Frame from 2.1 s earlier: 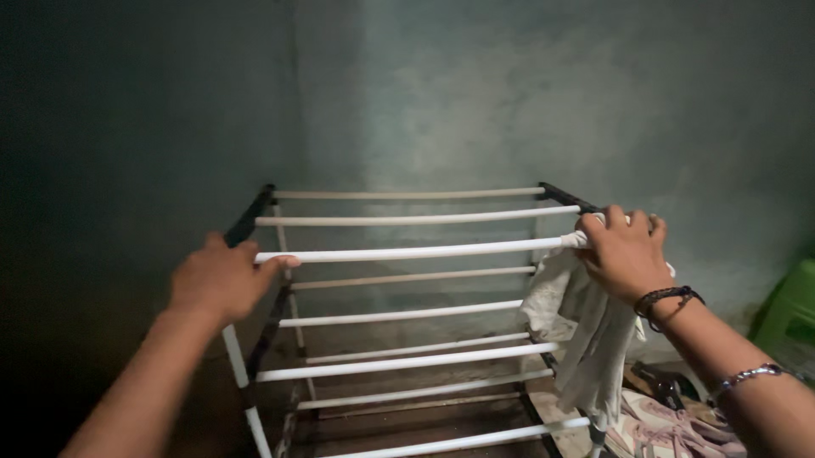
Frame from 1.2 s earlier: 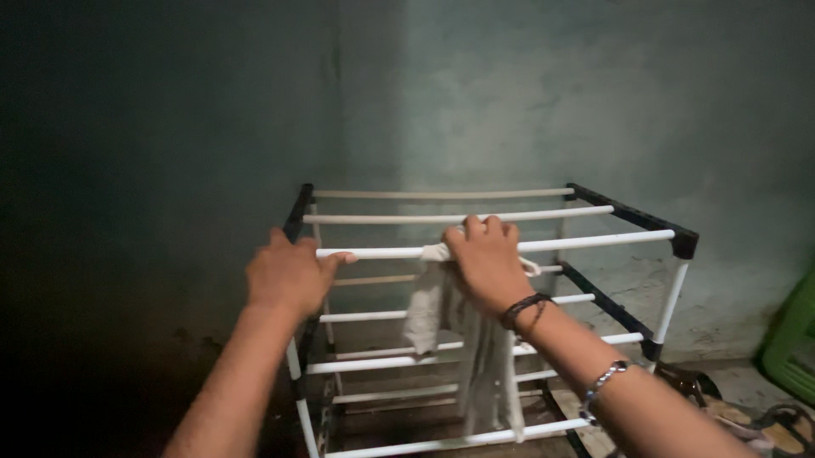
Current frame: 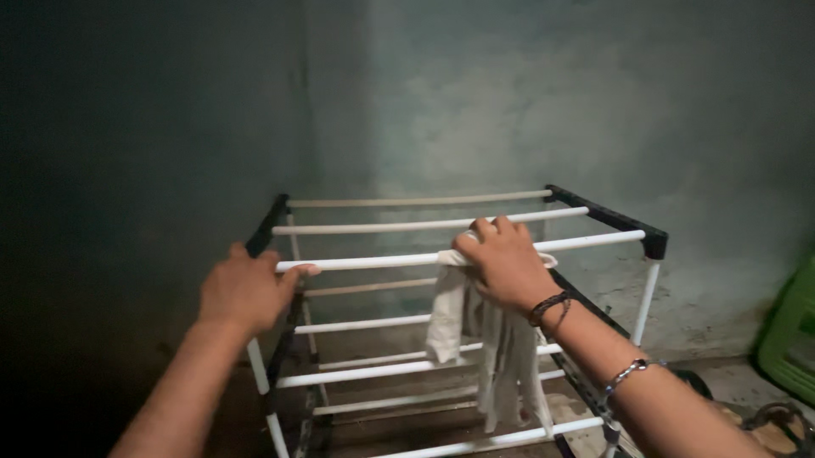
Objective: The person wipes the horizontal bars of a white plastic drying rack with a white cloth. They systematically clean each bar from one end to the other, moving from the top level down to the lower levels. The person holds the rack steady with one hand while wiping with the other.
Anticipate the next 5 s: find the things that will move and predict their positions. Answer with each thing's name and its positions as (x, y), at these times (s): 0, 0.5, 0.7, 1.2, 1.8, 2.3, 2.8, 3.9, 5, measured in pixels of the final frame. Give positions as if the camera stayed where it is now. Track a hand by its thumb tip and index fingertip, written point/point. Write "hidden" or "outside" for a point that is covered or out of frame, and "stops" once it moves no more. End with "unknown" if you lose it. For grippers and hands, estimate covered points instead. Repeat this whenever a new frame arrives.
white cloth: (488, 331) (577, 322) (601, 318) (586, 321) (478, 332) (369, 347) (396, 341) (569, 324) (558, 326)
right hand: (472, 271)/(461, 248) (555, 259)/(554, 233) (590, 256)/(587, 230) (572, 257)/(574, 232) (464, 266)/(464, 245) (343, 281)/(352, 258) (368, 280)/(369, 257) (543, 259)/(550, 235) (536, 258)/(546, 238)

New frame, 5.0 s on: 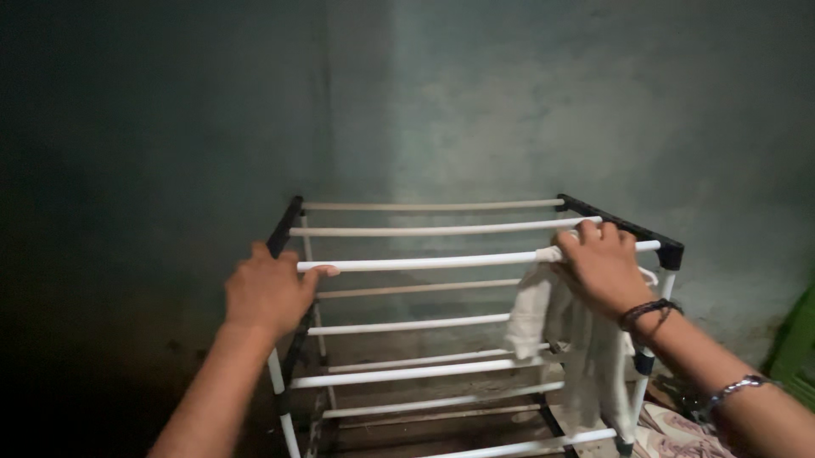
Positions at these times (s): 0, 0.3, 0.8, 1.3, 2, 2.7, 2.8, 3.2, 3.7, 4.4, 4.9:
white cloth: (574, 335) (530, 339) (452, 345) (394, 333) (413, 350) (314, 352) (319, 349) (329, 349) (405, 348) (483, 340) (404, 345)
left hand: (327, 265)/(289, 267) (323, 268)/(287, 270) (320, 270)/(284, 271) (374, 272)/(329, 231) (431, 275)/(433, 256) (331, 292)/(327, 244) (323, 285)/(323, 240) (332, 268)/(332, 246) (415, 262)/(418, 246) (504, 263)/(504, 251) (422, 279)/(421, 254)
right hand: (553, 266)/(562, 246) (506, 269)/(512, 249) (431, 278)/(436, 256) (389, 286)/(384, 233) (588, 241)/(616, 247) (590, 252)/(624, 257) (590, 252)/(624, 259) (591, 251)/(629, 257) stops

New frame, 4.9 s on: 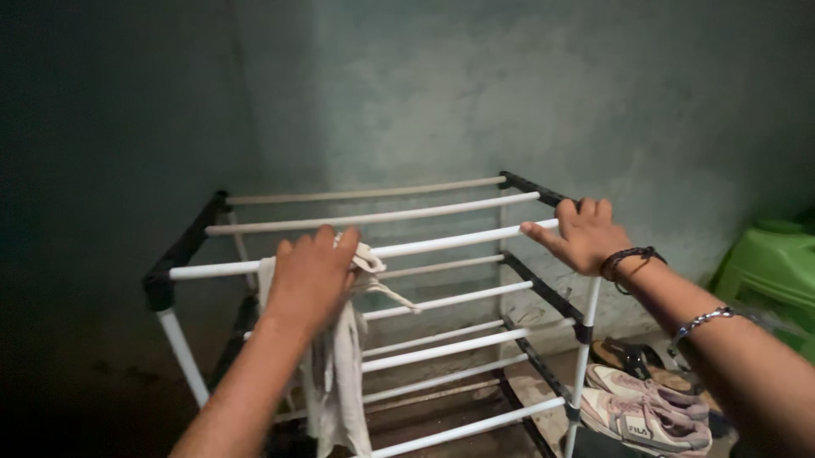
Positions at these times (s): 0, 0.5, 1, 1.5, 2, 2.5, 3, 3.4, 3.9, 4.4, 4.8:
white cloth: (337, 341) (227, 351) (245, 348) (298, 344) (347, 336) (451, 328) (469, 326) (440, 328) (365, 337) (275, 353) (248, 356)
left hand: (353, 269)/(350, 244) (239, 311)/(239, 245) (231, 286)/(212, 258) (283, 270)/(276, 251) (359, 271)/(338, 241) (451, 239)/(441, 227) (466, 245)/(470, 225) (440, 251)/(443, 228) (377, 277)/(364, 238) (287, 287)/(275, 236) (251, 286)/(228, 244)

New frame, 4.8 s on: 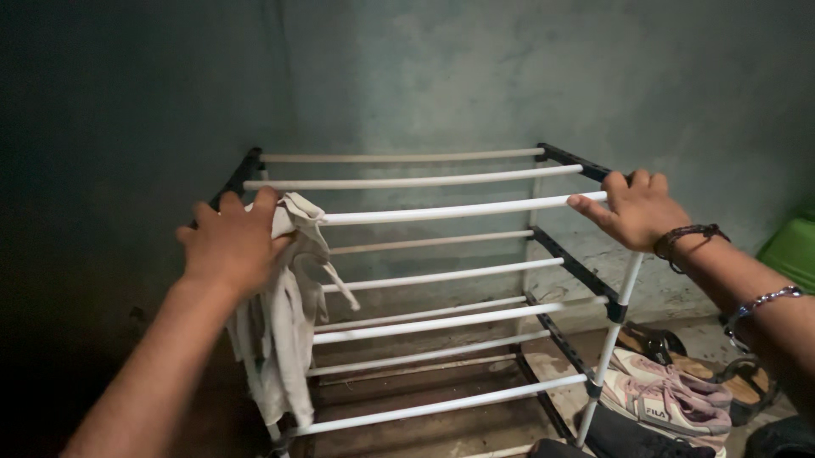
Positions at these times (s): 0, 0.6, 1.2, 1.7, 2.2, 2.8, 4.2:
white cloth: (287, 305) (287, 307) (391, 299) (410, 297) (322, 299) (414, 302) (242, 263)
left hand: (292, 239)/(269, 197) (293, 242)/(262, 199) (415, 232)/(390, 194) (416, 243)/(408, 193) (321, 249)/(300, 193) (432, 236)/(407, 191) (249, 232)/(222, 180)

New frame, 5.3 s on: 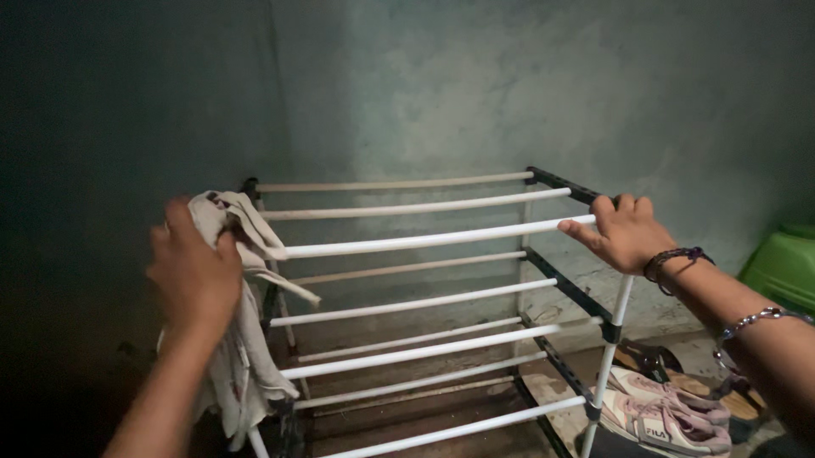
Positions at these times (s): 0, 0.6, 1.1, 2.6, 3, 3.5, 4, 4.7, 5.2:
white cloth: (244, 305) (228, 305) (235, 274) (186, 306) (201, 318) (200, 311) (198, 313) (212, 346) (198, 318)
left hand: (226, 241)/(185, 210) (197, 221)/(182, 219) (226, 234)/(161, 198) (236, 321)/(152, 295) (230, 328)/(185, 307) (228, 296)/(174, 282) (230, 305)/(189, 292) (243, 343)/(196, 325) (254, 281)/(201, 292)

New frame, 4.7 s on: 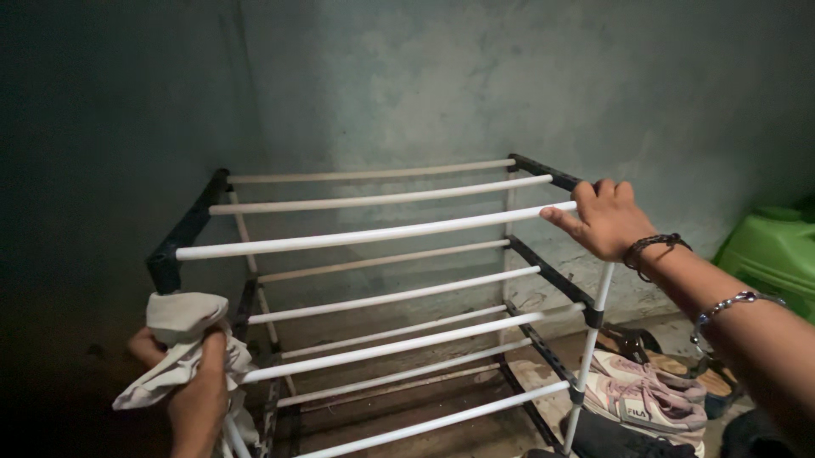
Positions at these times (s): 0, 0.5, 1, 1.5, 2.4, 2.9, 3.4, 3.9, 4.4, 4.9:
white cloth: (182, 349) (167, 320) (166, 327) (182, 357) (179, 324) (176, 327) (189, 352) (197, 367) (177, 327) (183, 338)
left hand: (216, 344)/(164, 327) (225, 279)/(169, 291) (203, 290)/(215, 335) (215, 320)/(216, 351) (215, 286)/(202, 306) (207, 295)/(213, 308) (217, 317)/(228, 326) (228, 341)/(243, 360) (201, 287)/(216, 300) (206, 302)/(214, 304)

